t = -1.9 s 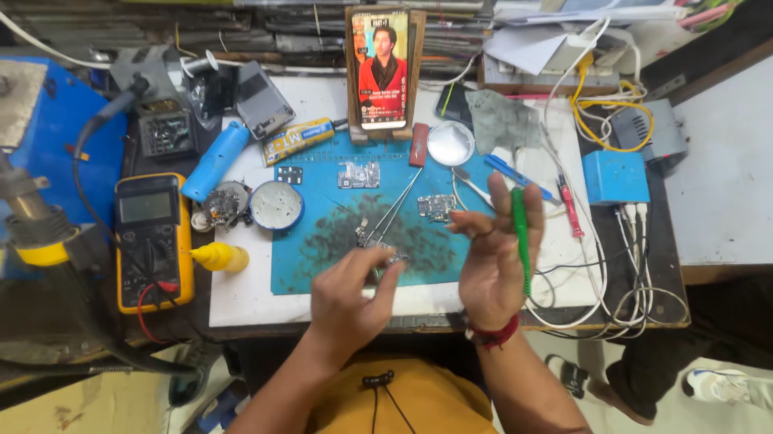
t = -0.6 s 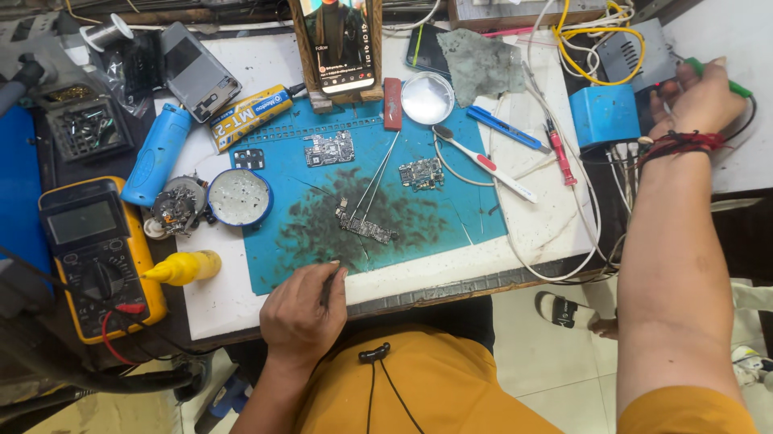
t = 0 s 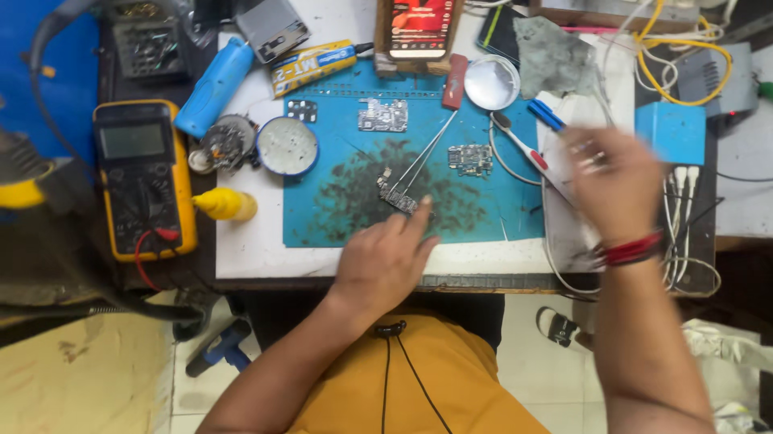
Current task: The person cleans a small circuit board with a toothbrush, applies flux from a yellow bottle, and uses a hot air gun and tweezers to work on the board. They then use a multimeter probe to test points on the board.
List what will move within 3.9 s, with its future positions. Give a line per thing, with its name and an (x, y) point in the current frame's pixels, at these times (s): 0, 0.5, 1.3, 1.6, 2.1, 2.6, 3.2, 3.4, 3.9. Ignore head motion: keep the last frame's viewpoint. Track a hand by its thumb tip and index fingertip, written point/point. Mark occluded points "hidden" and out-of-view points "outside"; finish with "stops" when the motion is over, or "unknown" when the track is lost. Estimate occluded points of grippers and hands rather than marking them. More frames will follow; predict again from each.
long narrow circuit board: (399, 199) (384, 205) (380, 219) (380, 216) (380, 216) (385, 218) (395, 224) stops
white and red toothbrush: (537, 160) (457, 172) (439, 231) (419, 223) (410, 223) (454, 211) (436, 218) (454, 214) (458, 216)
left hand: (434, 244)/(426, 202) (400, 240)/(379, 227) (384, 235)/(379, 213) (380, 231)/(376, 211) (379, 233)/(375, 216) (380, 233)/(378, 213) (384, 230)/(388, 211) stops
right hand: (575, 146)/(578, 144) (460, 182)/(459, 170) (446, 250)/(441, 230) (441, 261)/(418, 226) (437, 260)/(412, 226) (450, 221)/(458, 205) (452, 237)/(437, 229) (459, 233)/(438, 222) (462, 239)/(436, 227)

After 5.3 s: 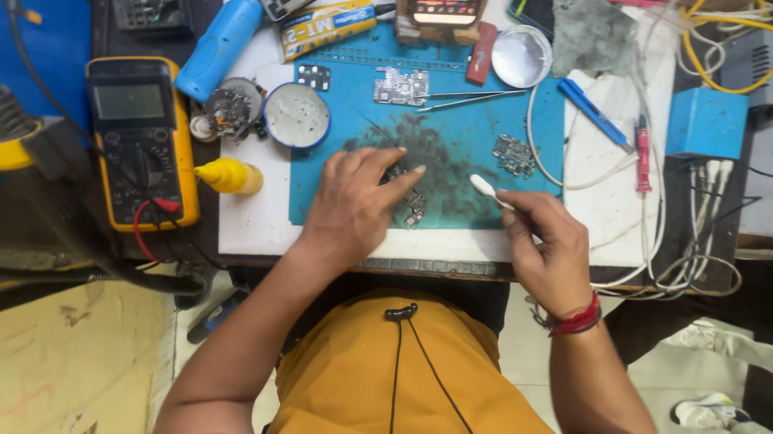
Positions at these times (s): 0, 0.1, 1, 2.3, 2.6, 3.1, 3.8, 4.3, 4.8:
white and red toothbrush: (517, 213) (514, 215) (487, 216) (479, 186) (490, 191) (470, 191) (502, 213) stops
yellow flux bottle: (230, 176) (230, 176) (230, 176) (230, 176) (230, 176) (230, 176) (230, 176) (344, 190) (352, 182)
left hand: (383, 202)/(419, 172) (417, 218)/(417, 156) (415, 219)/(411, 141) (412, 223)/(404, 136) (413, 224)/(402, 136) (408, 225)/(405, 140) (265, 235)/(167, 238) (325, 213)/(327, 170) (331, 192)/(348, 166)
right hand: (508, 220)/(504, 201) (504, 216)/(501, 199) (455, 226)/(438, 214) (446, 190)/(427, 182) (442, 197)/(428, 189) (436, 188)/(422, 175) (482, 202)/(486, 191) stops

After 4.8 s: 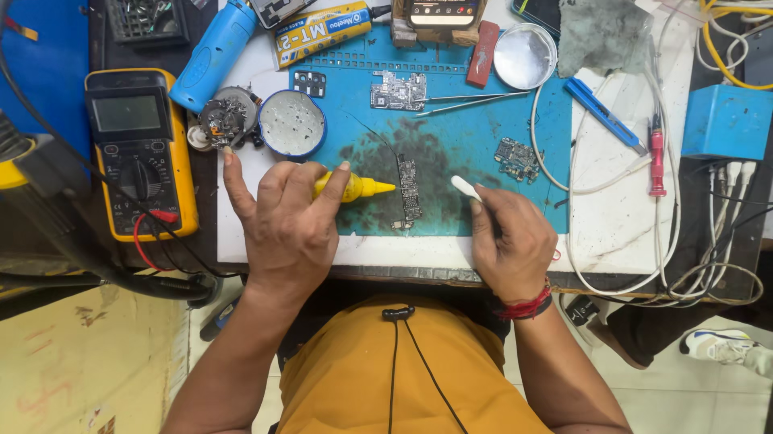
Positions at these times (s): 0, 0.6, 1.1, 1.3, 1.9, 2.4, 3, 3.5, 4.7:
white and red toothbrush: (499, 212) (489, 213) (478, 206) (478, 208) (474, 197) (470, 191) (469, 175) (467, 183) (482, 174)
yellow flux bottle: (348, 187) (231, 187) stops
left hand: (327, 197)/(343, 170) (260, 191)/(221, 165) (403, 253)/(376, 184) (411, 232)/(394, 144) (414, 228)/(398, 141) (413, 227)/(398, 143) (413, 228)/(397, 141) (412, 229)/(399, 144) (417, 231)/(388, 136)
right hand: (476, 204)/(481, 190) (466, 203)/(462, 182) (434, 199)/(432, 185) (419, 202)/(419, 194) (416, 202)/(413, 191) (422, 198)/(421, 188) (423, 188)/(420, 177) (418, 191)/(418, 179) (424, 189)/(424, 177)

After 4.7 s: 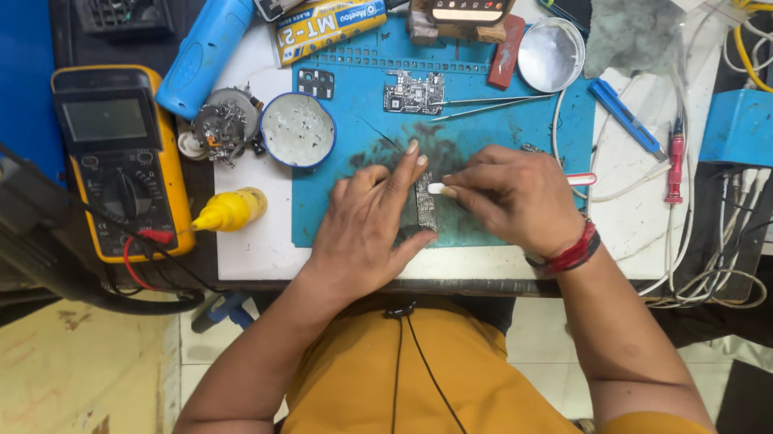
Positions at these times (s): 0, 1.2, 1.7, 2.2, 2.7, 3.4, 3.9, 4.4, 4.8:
white and red toothbrush: (510, 183) (502, 219) (513, 226) (502, 227) (487, 221) (490, 213) (497, 218) (520, 224) (523, 227)
left hand: (433, 240)/(410, 139) (432, 240)/(424, 150) (436, 241)/(426, 150) (437, 244)/(424, 147) (432, 241)/(421, 144) (431, 240)/(421, 148) (431, 240)/(421, 152) (426, 246)/(448, 164) (423, 230)/(422, 196)
right hand: (443, 196)/(445, 183) (441, 226)/(438, 213) (440, 230)/(440, 218) (445, 228)/(443, 215) (444, 222)/(442, 211) (437, 221)/(436, 208) (431, 224)/(433, 214) (498, 214)/(505, 202) (485, 223)/(494, 214)

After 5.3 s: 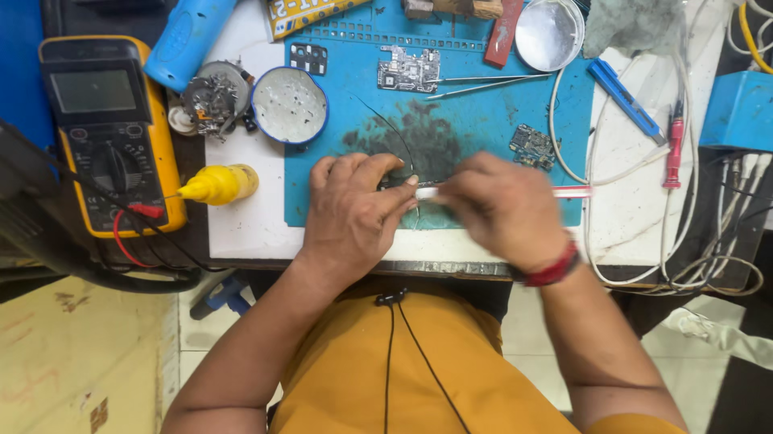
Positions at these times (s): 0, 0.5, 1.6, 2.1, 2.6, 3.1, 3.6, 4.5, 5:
long narrow circuit board: (420, 188) (429, 187) (433, 199) (419, 201) stops
white and red toothbrush: (500, 193) (525, 190) (503, 68) (503, 68) (503, 68) (503, 68) (503, 68) (498, 159) (480, 194)
yellow flux bottle: (220, 184) (220, 184) (220, 184) (220, 184) (220, 184) (220, 184) (220, 184) (237, 205) (328, 199)
small dark squarish circuit board: (533, 146) (533, 146) (563, 130) hidden hidden hidden hidden hidden hidden
left hand: (413, 206)/(414, 187) (416, 205)/(416, 182) (418, 221)/(421, 192) (369, 276)/(369, 265) (203, 299)/(104, 309) (332, 268)/(308, 270) (401, 234)/(397, 214) (267, 199)/(222, 161) (315, 210)/(339, 171)
right hand: (449, 197)/(450, 191) (465, 198)/(469, 191) (602, 131)/(604, 126) unknown

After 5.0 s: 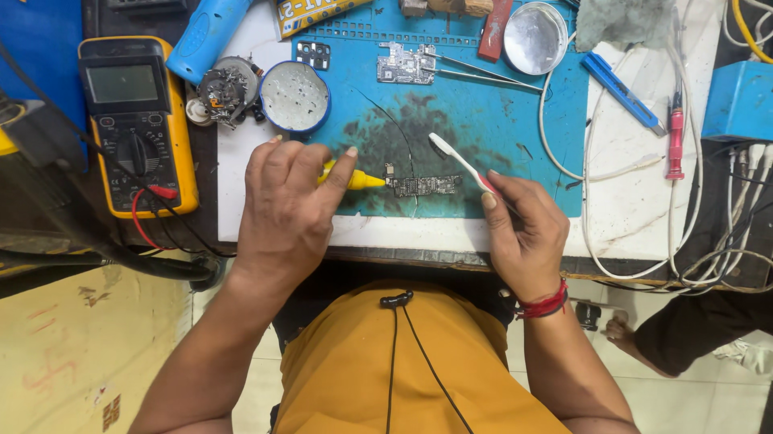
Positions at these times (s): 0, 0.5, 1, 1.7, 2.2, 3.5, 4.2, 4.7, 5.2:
white and red toothbrush: (483, 182) (483, 183) (448, 182) (507, 194) (509, 200) (505, 187) (472, 215) (458, 207) (478, 225)
yellow flux bottle: (338, 177) (334, 180) (224, 166) stops
left hand: (326, 187)/(349, 151) (311, 192)/(327, 153) (261, 202)/(173, 184) (429, 203)/(425, 170) (413, 197)/(416, 177) stops
right hand: (489, 195)/(494, 177) (491, 199)/(491, 175) (453, 198)/(458, 167) (513, 207)/(515, 186) (503, 211)/(489, 192) (498, 195)/(497, 179) (436, 193)/(432, 178) (431, 181)/(426, 168) (432, 184)/(427, 173)

